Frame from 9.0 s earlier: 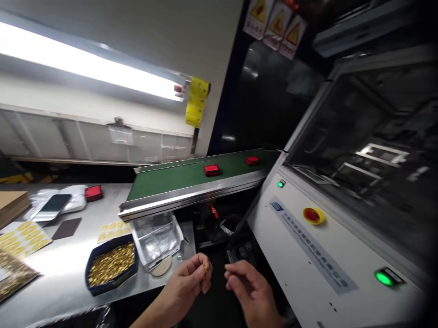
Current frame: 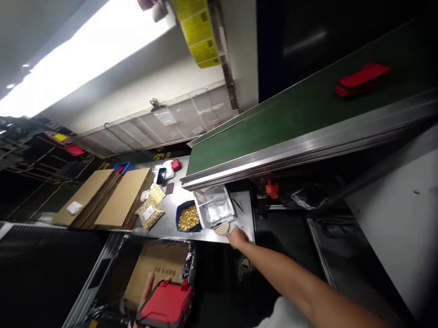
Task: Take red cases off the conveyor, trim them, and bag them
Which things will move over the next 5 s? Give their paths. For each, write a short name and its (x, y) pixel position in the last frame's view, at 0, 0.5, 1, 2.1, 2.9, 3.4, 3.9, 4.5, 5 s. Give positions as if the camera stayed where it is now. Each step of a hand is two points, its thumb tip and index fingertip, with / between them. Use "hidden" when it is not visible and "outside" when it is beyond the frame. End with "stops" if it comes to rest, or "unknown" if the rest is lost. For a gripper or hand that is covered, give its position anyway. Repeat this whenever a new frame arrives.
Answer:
red and black plastic case: hidden (130, 301) (127, 296) (165, 322) (140, 301) (155, 284) (153, 281) (155, 293) (162, 277)
flat beige scraper tool: hidden (220, 238) hidden outside (152, 283) (146, 265) (219, 242) (215, 231) (202, 237)

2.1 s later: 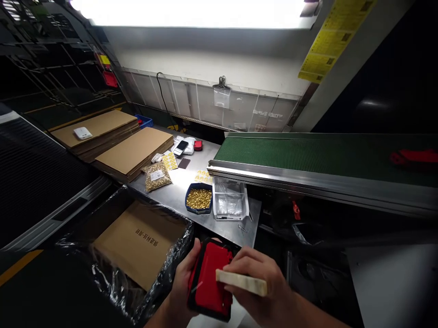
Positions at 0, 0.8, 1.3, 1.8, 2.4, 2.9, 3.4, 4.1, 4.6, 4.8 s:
red and black plastic case: (212, 280) (190, 250) (205, 242) (201, 238) (186, 251) (195, 239) (212, 256) (218, 240) (215, 252) (205, 254)
flat beige scraper tool: (241, 282) (233, 237) (222, 219) (232, 233) (222, 222) stops
left hand: (202, 238)/(221, 244) (182, 219)/(201, 220) (196, 213)/(213, 216) (188, 213)/(206, 213) (175, 240)/(172, 228) (193, 245)/(179, 219) (202, 239)/(226, 229) (217, 269)/(219, 217) (221, 285)/(213, 227) (203, 259)/(202, 232)
right hand: (230, 279)/(224, 271) (223, 245)/(220, 235) (218, 231)/(214, 224) (230, 230)/(230, 233) (221, 221)/(218, 226) (210, 226)/(199, 235) (220, 258)/(210, 236) (233, 235)/(226, 224) (243, 218)/(236, 224) (248, 227)/(248, 228)

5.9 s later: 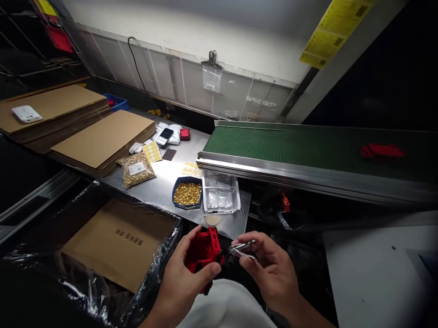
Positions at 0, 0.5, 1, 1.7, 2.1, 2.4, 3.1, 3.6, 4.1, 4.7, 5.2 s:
red and black plastic case: (204, 253) (203, 255) (206, 258) (216, 297) (214, 301) (215, 307) (213, 299) (213, 292) (213, 291) (215, 296) (217, 298)
metal nail clippers: (242, 249) (234, 255) (246, 250) (247, 269) (245, 272) (245, 275) (240, 275) (240, 263) (238, 266) (249, 259) (247, 267)
left hand: (215, 260)/(198, 230) (214, 261)/(198, 229) (219, 271)/(203, 231) (212, 304)/(224, 260) (211, 308)/(224, 263) (206, 315)/(224, 266) (198, 315)/(224, 262) (198, 308)/(223, 256) (198, 307)/(224, 255) (203, 310)/(224, 258) (216, 309)/(226, 261)
right hand: (241, 254)/(239, 239) (235, 265)/(231, 249) (246, 257)/(244, 244) (250, 273)/(244, 262) (250, 277)/(243, 265) (251, 277)/(245, 267) (249, 281)/(240, 266) (250, 269)/(241, 257) (250, 273)/(239, 261) (256, 265)/(251, 251) (251, 275)/(246, 261)

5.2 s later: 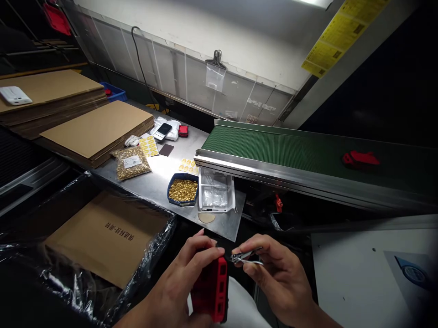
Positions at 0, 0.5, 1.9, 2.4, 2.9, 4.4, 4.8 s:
red and black plastic case: (212, 288) (209, 285) hidden hidden (190, 278) (203, 276) (206, 278)
metal nail clippers: (244, 257) (243, 276) (238, 232) (241, 234) (235, 235) (211, 244) (205, 247)
left hand: (210, 299)/(223, 253) (219, 311)/(218, 249) unknown
right hand: (246, 266)/(242, 253) (258, 290)/(254, 266) (238, 235)/(238, 232) (240, 232)/(242, 231) (238, 234)/(235, 240) (213, 250)/(211, 251) (208, 253)/(203, 243)

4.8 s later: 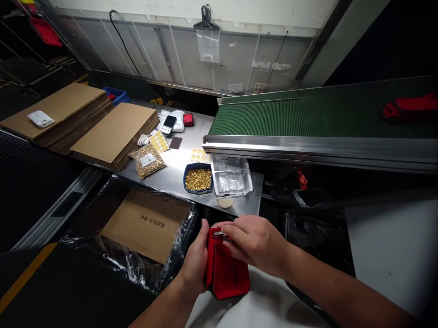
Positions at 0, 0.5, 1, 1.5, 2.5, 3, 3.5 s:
red and black plastic case: (227, 264) (226, 262) (238, 245) (243, 248) (237, 249) (243, 241) (241, 255)
metal nail clippers: (221, 235) (239, 234) (250, 208) (250, 208) (259, 201) (260, 206) (239, 223)
left hand: (212, 220)/(234, 231) (210, 220)/(229, 227) (215, 231)/(220, 216) (246, 258)/(234, 232) (233, 264)/(221, 237) (228, 246)/(225, 232) (244, 254)/(243, 236)
right hand: (225, 242)/(220, 232) (242, 246)/(236, 234) (254, 211)/(246, 219) (254, 206)/(244, 218) (259, 201)/(250, 209) (264, 203)/(254, 212) (241, 229)/(238, 232)

